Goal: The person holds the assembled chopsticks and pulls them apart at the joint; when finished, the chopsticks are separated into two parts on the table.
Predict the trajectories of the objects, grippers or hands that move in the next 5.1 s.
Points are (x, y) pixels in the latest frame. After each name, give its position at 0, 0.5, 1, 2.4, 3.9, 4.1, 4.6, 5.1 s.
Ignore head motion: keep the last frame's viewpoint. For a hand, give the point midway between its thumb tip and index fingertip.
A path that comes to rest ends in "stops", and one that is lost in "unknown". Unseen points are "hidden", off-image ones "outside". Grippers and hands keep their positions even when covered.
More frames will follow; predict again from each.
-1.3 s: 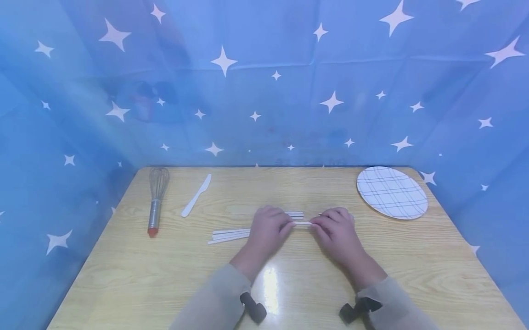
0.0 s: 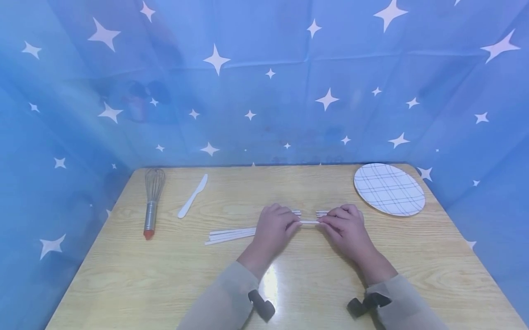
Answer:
white two-piece chopstick: (308, 222) (309, 223) (285, 215) (286, 217) hidden hidden hidden (285, 217)
left hand: (308, 223) (308, 225) (295, 217) (296, 218) (259, 217) (246, 219) (235, 230) (236, 231)
right hand: (327, 223) (327, 224) (348, 214) (336, 219) (285, 222) (276, 224) (255, 226) (253, 228)

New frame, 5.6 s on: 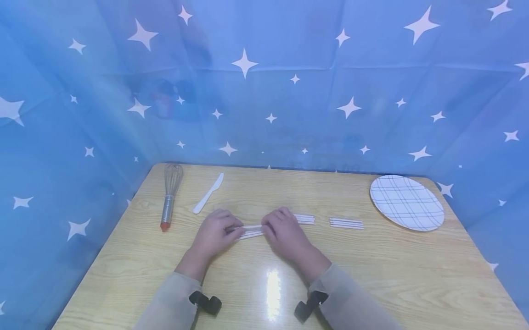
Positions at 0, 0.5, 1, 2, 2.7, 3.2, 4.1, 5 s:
white two-piece chopstick: (252, 226) (254, 226) (259, 227) (291, 225) (316, 228) (323, 229) (307, 224) (303, 224)
left hand: (250, 229) (255, 227) (261, 229) (294, 227) (318, 230) (329, 231) (318, 227) (314, 227)
right hand: (268, 227) (266, 230) (270, 230) (303, 228) (329, 233) (334, 232) (345, 229) (350, 230)

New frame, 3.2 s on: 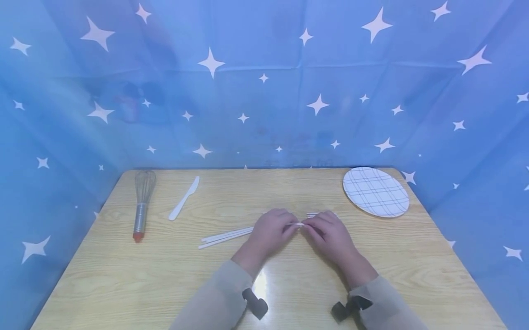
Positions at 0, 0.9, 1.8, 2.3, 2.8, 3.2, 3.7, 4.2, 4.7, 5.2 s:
white two-piece chopstick: (299, 224) (285, 220) (281, 220) stops
left hand: (305, 225) (295, 223) (292, 223) (295, 224) (295, 223) (294, 224) (281, 225) (257, 230) (237, 233) (233, 236)
right hand: (311, 226) (321, 222) (325, 223) (322, 224) (321, 223) (318, 223) (302, 226) (273, 232) (253, 232) (243, 233)

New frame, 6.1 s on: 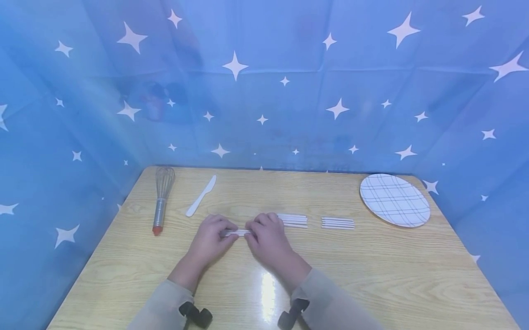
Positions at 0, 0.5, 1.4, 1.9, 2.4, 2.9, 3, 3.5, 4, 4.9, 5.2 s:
white two-piece chopstick: (241, 232) (239, 230) (243, 229) (252, 229) (273, 230) (299, 231) (303, 231) (313, 233) (313, 235) (314, 236) (289, 222)
left hand: (244, 233) (245, 233) (248, 231) (258, 232) (278, 232) (302, 232) (307, 232) (317, 234) (316, 237) (316, 237) (299, 223)
right hand: (251, 231) (249, 231) (252, 230) (263, 230) (283, 232) (310, 234) (313, 234) (324, 236) (325, 238) (325, 238) (348, 225)

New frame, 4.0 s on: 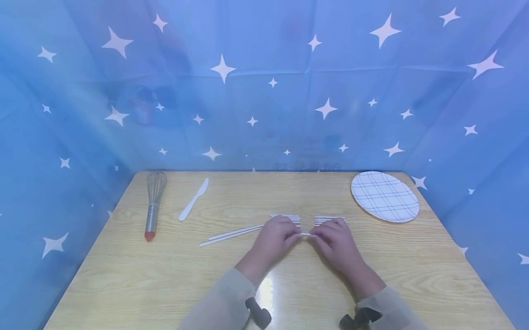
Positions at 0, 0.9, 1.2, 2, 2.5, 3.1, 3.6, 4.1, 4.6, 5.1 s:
white two-piece chopstick: (305, 234) (306, 234) (281, 221) (287, 227) (290, 226) (286, 227) stops
white chopstick half: hidden hidden (338, 221) (331, 228) (330, 228) hidden hidden (329, 228) stops
left hand: (309, 236) (308, 236) (291, 223) (302, 229) (307, 227) (300, 227) (259, 225) (232, 231) stops
right hand: (317, 236) (317, 236) (339, 223) (329, 230) (329, 229) (322, 225) (294, 223) (262, 227) (248, 230) (247, 230)

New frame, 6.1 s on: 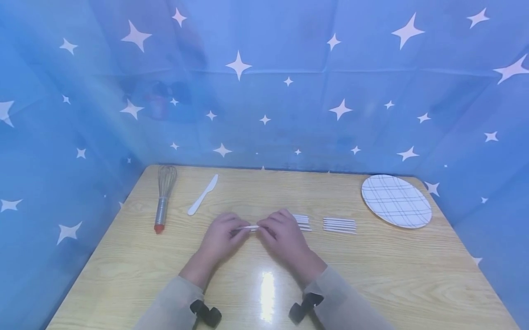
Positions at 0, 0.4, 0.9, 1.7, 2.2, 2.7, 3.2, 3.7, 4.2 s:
white two-piece chopstick: (253, 226) (274, 226) (304, 229) (314, 233) stops
left hand: (258, 230) (278, 229) (309, 231) (317, 235) (314, 237) (314, 238) (312, 236) (316, 239) (316, 239)
right hand: (263, 228) (284, 229) (315, 232) (324, 235) (322, 237) stops

